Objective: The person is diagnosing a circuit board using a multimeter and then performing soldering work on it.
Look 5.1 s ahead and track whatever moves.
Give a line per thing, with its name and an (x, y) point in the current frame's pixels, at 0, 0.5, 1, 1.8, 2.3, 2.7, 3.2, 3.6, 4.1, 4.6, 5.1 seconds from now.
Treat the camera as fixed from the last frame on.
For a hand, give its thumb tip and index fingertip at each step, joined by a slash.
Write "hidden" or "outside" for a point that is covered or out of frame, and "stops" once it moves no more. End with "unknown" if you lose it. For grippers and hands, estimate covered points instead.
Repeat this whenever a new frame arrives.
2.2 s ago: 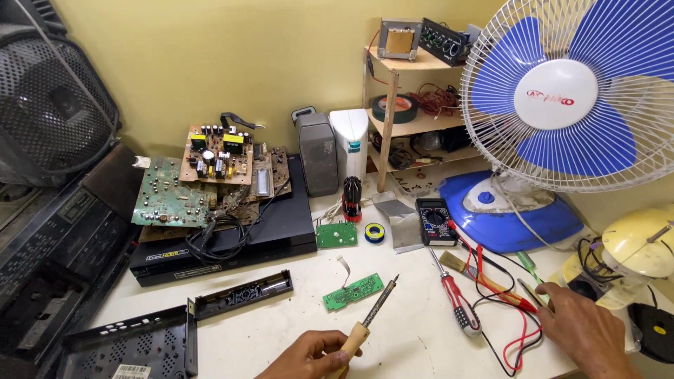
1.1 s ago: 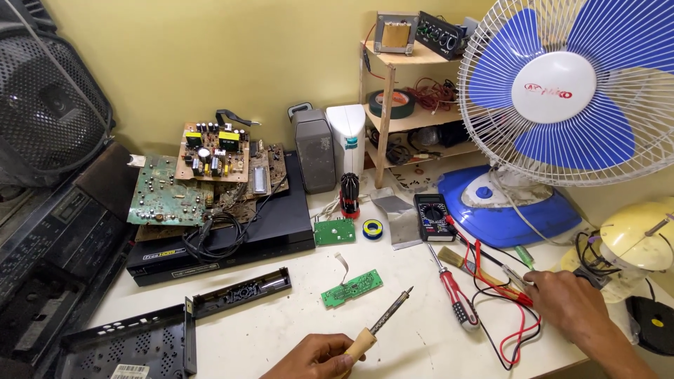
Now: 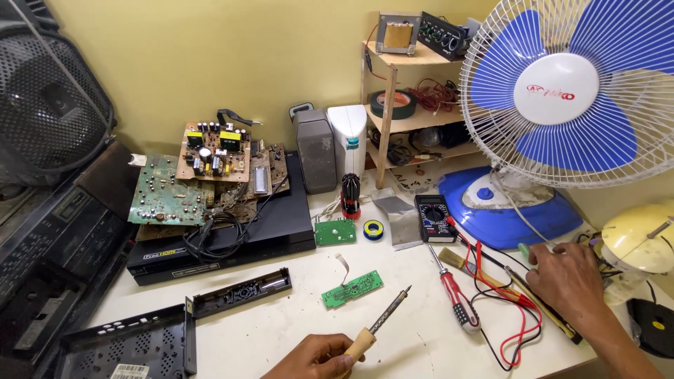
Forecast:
green toothbrush: (534, 262) (540, 260) (487, 280) (478, 297) (471, 293) (445, 304) (471, 293) (444, 304) (466, 291) (448, 303) (459, 295)
right hand: (535, 275)/(536, 260) (528, 262)/(532, 244) (481, 287)/(476, 272) (471, 302)/(465, 283) (463, 298)/(455, 280) (441, 309)/(433, 291) (465, 297)/(458, 280) (439, 309)/(431, 291) (460, 297)/(452, 279) (442, 307)/(434, 289) (456, 302)/(448, 284)

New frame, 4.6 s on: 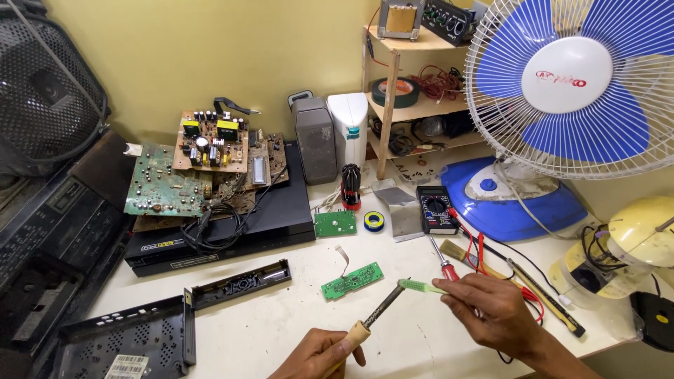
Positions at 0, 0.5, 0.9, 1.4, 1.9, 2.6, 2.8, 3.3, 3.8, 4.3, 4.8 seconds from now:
green toothbrush: (449, 295) (461, 288) (457, 291) (447, 297) (460, 294) (465, 291) (451, 302) (470, 290) (455, 298) (455, 300) (462, 295)
left hand: (356, 338)/(363, 366) (358, 341)/(367, 364) (358, 343)/(367, 361) (358, 345)/(367, 360) (362, 351)/(365, 363) (362, 350)/(365, 368) (361, 352)/(366, 368) (360, 347)/(367, 365) (356, 343)/(372, 360) (357, 345)/(354, 347) (361, 350)/(352, 351)
right hand: (443, 299)/(435, 281) (457, 294)/(450, 276) (451, 296)/(443, 277) (443, 302)/(435, 285) (454, 299)/(446, 281) (457, 296)/(451, 281) (445, 305)/(437, 289) (464, 295)/(458, 279) (448, 302)/(440, 285) (450, 304)/(443, 286) (456, 300)/(450, 284)

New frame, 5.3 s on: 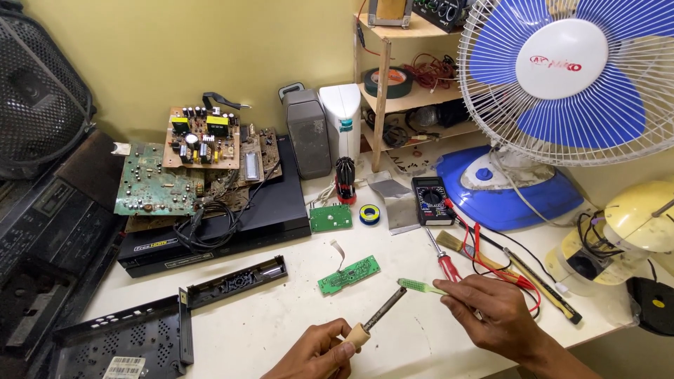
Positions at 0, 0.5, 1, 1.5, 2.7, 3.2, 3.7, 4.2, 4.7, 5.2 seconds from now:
green toothbrush: (449, 294) (463, 286) (453, 298) (456, 296) (471, 287) (453, 292) (464, 289) (444, 292) (465, 291) (445, 294)
left hand: (356, 342)/(355, 353) (354, 338)/(358, 353) (353, 338)/(357, 354) (354, 339)/(359, 355) (351, 338)/(361, 359) (359, 351)/(359, 359) (357, 348)/(357, 359) (357, 344)/(361, 361) stops
right hand: (444, 300)/(437, 284) (458, 291)/(452, 275) (447, 302)/(438, 285) (451, 303)/(446, 284) (465, 293)/(460, 278) (449, 300)/(444, 282) (459, 297)/(453, 280) (441, 298)/(436, 283) (459, 298)/(454, 281) (440, 301)/(434, 284)

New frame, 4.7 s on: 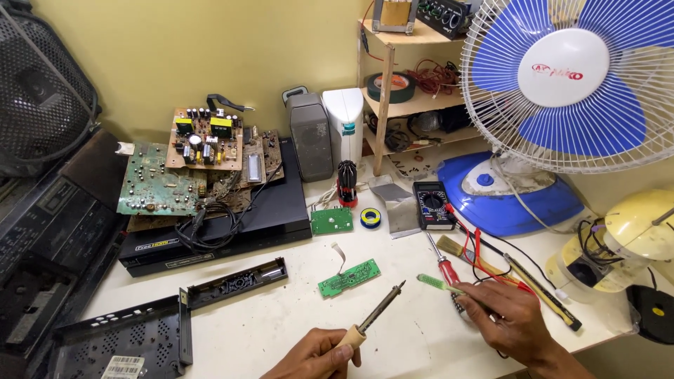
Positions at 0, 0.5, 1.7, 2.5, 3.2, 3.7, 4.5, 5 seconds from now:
soldering iron with wooden handle: (355, 336) (356, 338) (353, 335) (351, 333) (353, 335) (348, 327) (340, 315) (339, 318)
green toothbrush: (465, 294) (444, 296) (451, 294) (444, 293) (441, 293) (486, 270) (536, 261) (533, 262)
left hand: (354, 344)/(359, 364) (354, 342)/(360, 368) (354, 344)/(349, 348) (349, 336)/(356, 353) (347, 336)/(358, 356) (344, 328)/(356, 351) (343, 328)/(352, 331) (350, 332)/(349, 322)
right hand: (460, 301)/(455, 284) (440, 304)/(435, 287) (443, 301)/(439, 285) (439, 302)/(434, 284) (435, 300)/(430, 284) (479, 285)/(479, 265) (541, 278)/(530, 267) (549, 284)/(524, 260)

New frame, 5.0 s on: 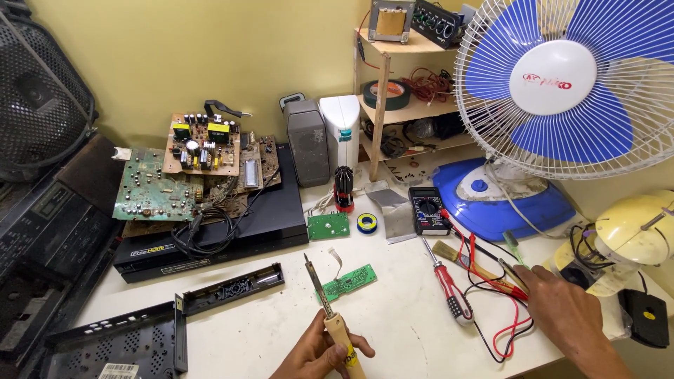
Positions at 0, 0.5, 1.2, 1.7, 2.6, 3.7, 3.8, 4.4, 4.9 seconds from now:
soldering iron with wooden handle: (335, 324) (338, 335) (334, 333) (330, 332) (349, 325) (485, 192) (482, 190) (477, 192) (471, 194)
left hand: (346, 339)/(345, 329) (358, 355)/(350, 340) (353, 356)/(356, 338) (348, 353)/(350, 331) (350, 355)/(370, 323) (319, 252)/(322, 238) (329, 238)/(332, 223) (364, 234)/(365, 218) (358, 228)/(354, 226)
right hand: (542, 290)/(518, 266) (488, 286)/(482, 265) (370, 310)/(377, 292) (317, 344)/(319, 329) (356, 359)/(361, 323) (501, 196)/(500, 193) (498, 197)/(498, 192) (489, 198)/(487, 193) (482, 201)/(480, 193)

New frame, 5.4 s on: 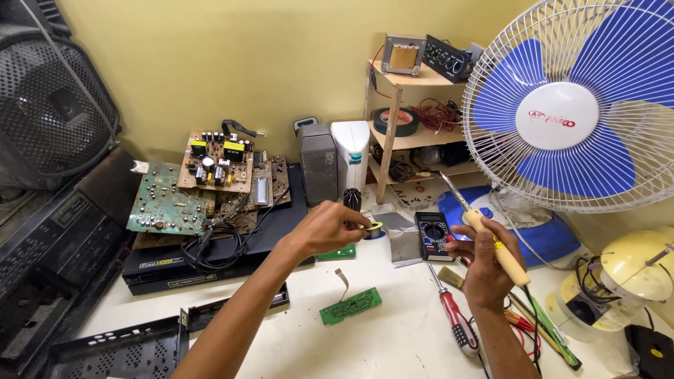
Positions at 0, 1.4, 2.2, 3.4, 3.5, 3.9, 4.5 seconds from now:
soldering iron with wooden handle: (474, 219) (388, 258) (384, 271) (393, 269) (392, 271) (389, 273) (393, 268)
blue and yellow solder wire spool: (374, 230) (361, 318) (359, 321) (359, 326) (359, 326) (357, 331) (339, 327)
left hand: (363, 234)/(371, 229) (367, 342)/(364, 319) (366, 341)/(364, 325) (359, 341)/(363, 338) (358, 342)/(362, 340) (355, 342)/(346, 342) (341, 323)/(350, 317)
right hand: (484, 231)/(482, 218) (377, 325)/(387, 278) (371, 327)/(381, 292) (377, 312)/(390, 290) (376, 313)/(390, 292) (379, 319)/(391, 297) (381, 318)/(396, 290)

